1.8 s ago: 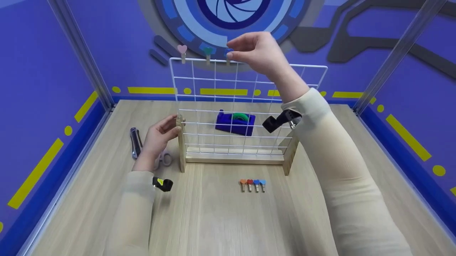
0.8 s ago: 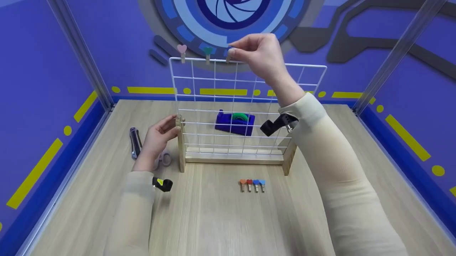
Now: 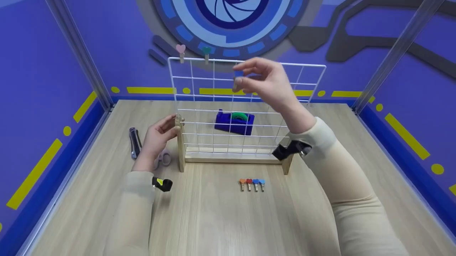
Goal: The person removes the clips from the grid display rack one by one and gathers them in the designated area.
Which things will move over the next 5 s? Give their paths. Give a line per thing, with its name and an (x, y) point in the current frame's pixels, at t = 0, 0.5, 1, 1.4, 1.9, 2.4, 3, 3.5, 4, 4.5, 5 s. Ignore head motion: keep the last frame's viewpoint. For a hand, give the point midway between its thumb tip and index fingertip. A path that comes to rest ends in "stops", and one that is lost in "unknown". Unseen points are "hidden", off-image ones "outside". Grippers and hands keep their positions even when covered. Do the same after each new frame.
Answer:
blue heart clip: (237, 79) (243, 119) (248, 148) (249, 172) (245, 198) stops
right hand: (237, 78) (242, 119) (247, 149) (250, 173) (246, 197) (245, 200) (245, 200) (251, 184) (251, 146) (237, 86) (218, 44)

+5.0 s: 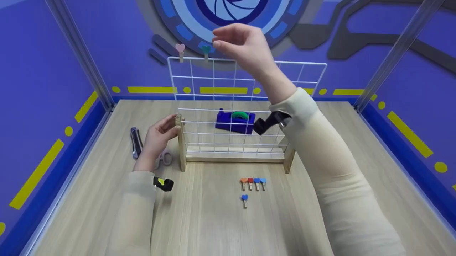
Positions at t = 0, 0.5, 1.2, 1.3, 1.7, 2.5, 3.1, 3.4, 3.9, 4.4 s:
green heart clip: (207, 53) (206, 53) (206, 52) (205, 52) (207, 52) (213, 57) (235, 101) (245, 118) (256, 143) (258, 166)
right hand: (217, 43) (209, 49) (208, 53) (208, 53) (210, 52) (214, 57) (236, 99) (246, 117) (256, 143) (258, 166)

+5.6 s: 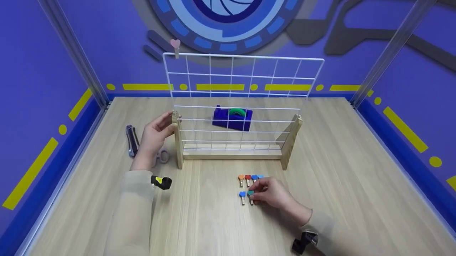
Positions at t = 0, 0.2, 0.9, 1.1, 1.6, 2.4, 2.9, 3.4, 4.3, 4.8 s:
right hand: (252, 196) (251, 197) (253, 194) (255, 187) (247, 164) (223, 88) (194, 43) (179, 42) (177, 49) (180, 45)

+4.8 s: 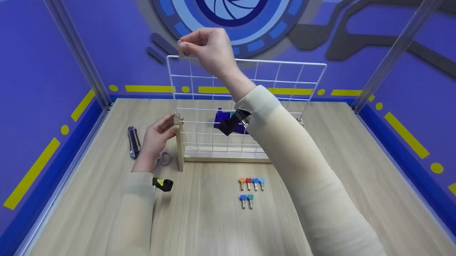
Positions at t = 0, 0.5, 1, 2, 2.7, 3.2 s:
pink heart clip: (181, 48) (194, 63) (230, 112) (262, 173) (259, 199) (258, 200)
right hand: (184, 48) (196, 62) (231, 109) (262, 173) (260, 198) (259, 199)

